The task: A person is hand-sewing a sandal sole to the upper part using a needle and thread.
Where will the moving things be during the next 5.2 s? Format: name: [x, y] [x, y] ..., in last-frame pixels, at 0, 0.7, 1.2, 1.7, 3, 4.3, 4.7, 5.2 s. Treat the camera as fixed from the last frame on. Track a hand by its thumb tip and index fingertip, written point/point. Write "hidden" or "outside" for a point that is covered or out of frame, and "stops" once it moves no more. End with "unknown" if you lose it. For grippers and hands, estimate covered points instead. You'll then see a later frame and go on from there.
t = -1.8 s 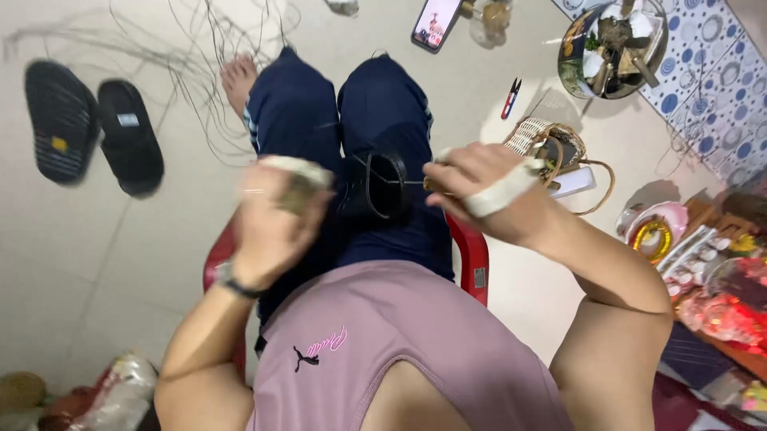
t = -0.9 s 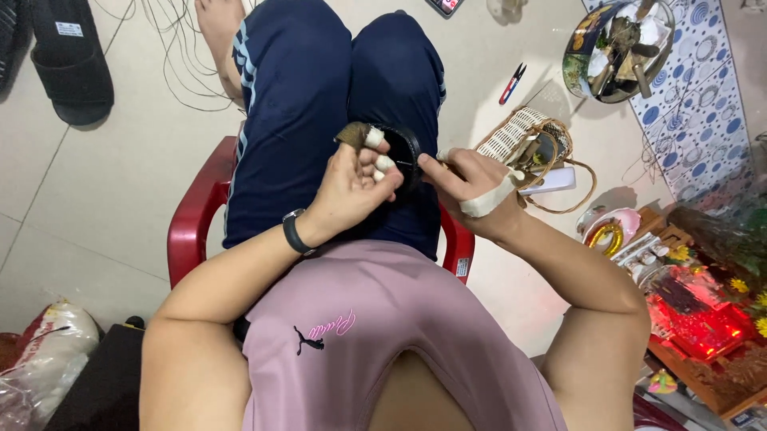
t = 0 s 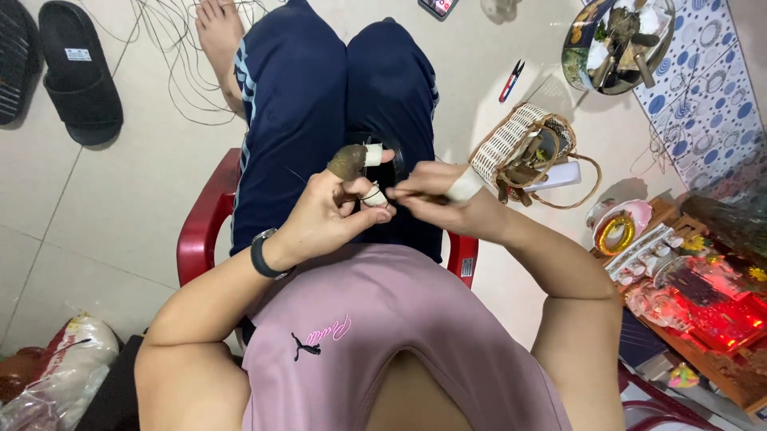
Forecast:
black slide sandal: [381, 165] [382, 167] [383, 173] [378, 169] [384, 171] [372, 157] [364, 147] [382, 159]
wooden-handled sewing awl: [429, 198] [460, 190] [455, 177] [458, 178] [430, 184] [427, 169] [495, 191] [438, 200]
dark sewing thread: [375, 195] [368, 196] [375, 183] [381, 170] hidden [369, 152] [306, 161] [377, 184]
left hand: [393, 215]/[390, 167] [382, 210]/[373, 187] [366, 203]/[353, 194] [329, 178]/[330, 140] [399, 183]/[392, 159] [393, 201]/[400, 193] [427, 188]/[420, 156] [386, 200]/[383, 159]
right hand: [403, 202]/[395, 198] [415, 206]/[436, 181] [430, 187]/[434, 177] [436, 186]/[438, 138] [416, 173]/[394, 155] [433, 174]/[420, 165] [496, 169]/[455, 153] [407, 204]/[398, 208]

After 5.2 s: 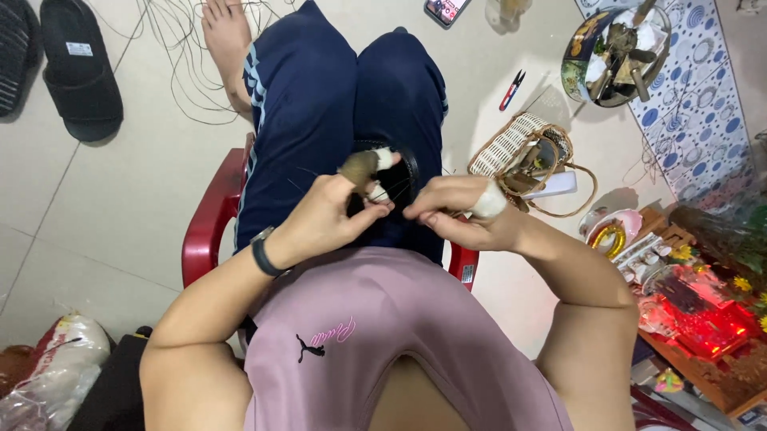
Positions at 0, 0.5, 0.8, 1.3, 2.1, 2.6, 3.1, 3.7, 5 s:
black slide sandal: [393, 170] [390, 175] [377, 184] [388, 187] [380, 183] [404, 184] [351, 179] [355, 197] [368, 207]
wooden-handled sewing awl: [448, 213] [430, 208] [438, 205] [451, 200] hidden hidden [412, 246] [409, 239] hidden
dark sewing thread: [388, 195] [384, 204] [369, 181] [378, 209] [387, 173] [318, 156] hidden hidden hidden
left hand: [396, 211]/[394, 171] [399, 222]/[401, 165] [329, 164]/[319, 161] [370, 194]/[360, 210] [281, 113]/[266, 104] [420, 200]/[410, 171] [396, 252]/[389, 232] [389, 261]/[396, 256] [386, 269]/[379, 249]
right hand: [418, 216]/[408, 219] [417, 204]/[405, 203] [571, 178]/[564, 163] [434, 184]/[413, 175] [448, 176]/[425, 176] [469, 194]/[422, 178] [406, 251]/[401, 239] [406, 243]/[403, 228] [387, 286]/[384, 283]

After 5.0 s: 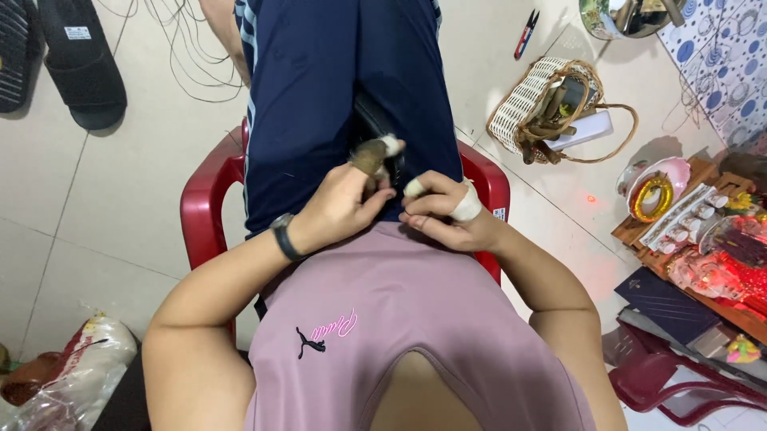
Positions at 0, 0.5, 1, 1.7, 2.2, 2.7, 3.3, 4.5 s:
black slide sandal: [376, 129] [370, 142] [372, 137] [371, 140] [377, 126] [355, 100] [366, 85] [368, 88]
wooden-handled sewing awl: hidden hidden [429, 186] [430, 167] [419, 168] [423, 163] [428, 157] hidden
left hand: [402, 193]/[392, 171] [295, 149]/[267, 158] [362, 171]/[348, 181] [249, 99]/[246, 109] [400, 172]/[390, 149] [402, 179]/[398, 166] [413, 162]/[403, 132] [413, 161]/[402, 134]
right hand: [406, 219]/[402, 216] [583, 193]/[569, 193] [418, 173]/[401, 160] [424, 176]/[406, 160] [443, 182]/[411, 157] [421, 182]/[417, 163] [421, 160]/[418, 137] [437, 169]/[414, 148]

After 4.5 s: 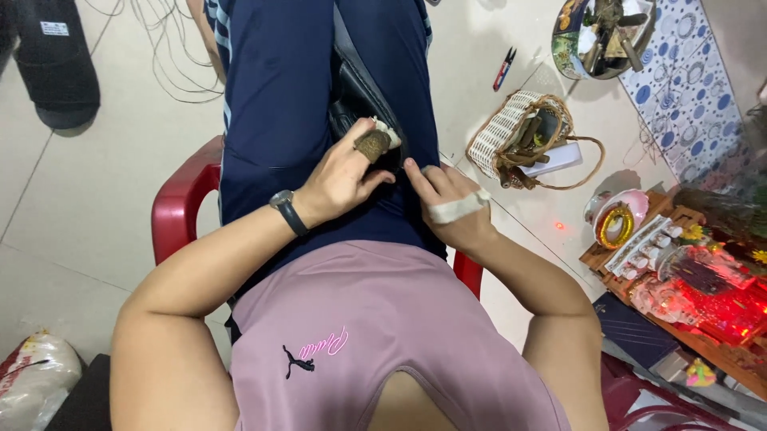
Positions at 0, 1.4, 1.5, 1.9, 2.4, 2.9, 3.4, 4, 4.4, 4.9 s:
black slide sandal: [362, 102] [365, 116] [365, 115] [357, 130] [360, 125] [361, 152] [361, 152] [357, 103] [345, 104] [361, 101]
dark sewing thread: hidden hidden hidden [358, 157] [365, 147] [329, 175] [289, 128] [269, 139] [297, 145] [333, 152]
left hand: [403, 175]/[394, 148] [392, 191]/[383, 170] [381, 198]/[377, 177] [316, 153]/[300, 159] [350, 169]/[352, 129] [366, 116]/[379, 138] [366, 192]/[358, 180] [389, 179]/[367, 172] [380, 192]/[362, 178] [384, 187]/[374, 170]
right hand: [426, 185]/[404, 163] [398, 205]/[396, 200] [397, 209]/[391, 209] [453, 202]/[453, 199] [689, 140]/[684, 134] [406, 174]/[383, 158] [435, 183]/[417, 168] [434, 184]/[403, 165] [406, 196]/[387, 180] [397, 190]/[391, 180]

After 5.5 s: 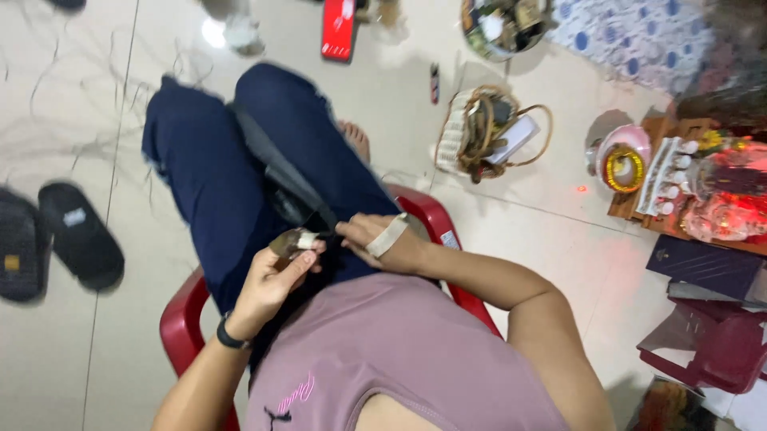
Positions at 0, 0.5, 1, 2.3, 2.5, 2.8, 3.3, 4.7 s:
black slide sandal: [285, 180] [284, 175] [284, 189] [256, 179] [256, 179] [259, 182] [269, 199] [276, 193]
wooden-handled sewing awl: hidden hidden hidden [378, 234] [362, 231] [367, 238] [377, 251] hidden
dark sewing thread: [312, 219] hidden hidden hidden [275, 213] hidden hidden hidden
left hand: [312, 250]/[320, 240] [344, 235]/[335, 225] [330, 256]/[322, 229] [280, 196]/[295, 208] [269, 160]/[286, 172] [301, 216]/[304, 225] [327, 251]/[317, 255] [317, 245]/[305, 230]
right hand: [343, 242]/[334, 228] [414, 240]/[375, 221] [339, 263]/[333, 267] [352, 228]/[324, 224] [335, 224]/[307, 222] [330, 238]/[312, 225] [336, 269]/[334, 253] [364, 230]/[334, 227]

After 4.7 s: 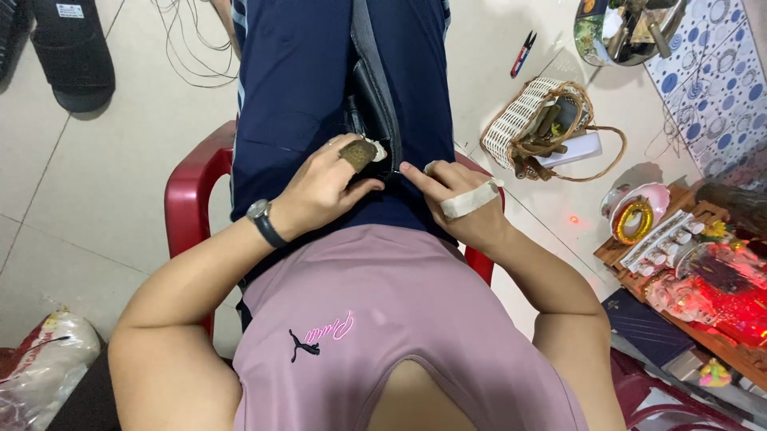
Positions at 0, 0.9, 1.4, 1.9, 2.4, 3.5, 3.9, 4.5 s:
black slide sandal: [373, 102] [369, 93] [375, 79] [381, 79] [384, 71] [392, 72] [388, 65] [387, 60]
wooden-handled sewing awl: hidden hidden [396, 178] [393, 179] [412, 188] [427, 199] stops
left hand: [383, 179]/[376, 157] [394, 180]/[377, 165] [391, 179]/[390, 153] [390, 183]/[391, 154] [393, 182]/[390, 154] [400, 182]/[397, 155] [403, 177]/[395, 151] [406, 166]/[401, 140]
right hand: [429, 183]/[402, 167] [409, 177]/[403, 171] [402, 180]/[399, 169] [401, 179]/[401, 172] [420, 184]/[413, 153] [449, 43]/[447, 56] [455, 31]/[457, 34] [448, 40]/[462, 16]

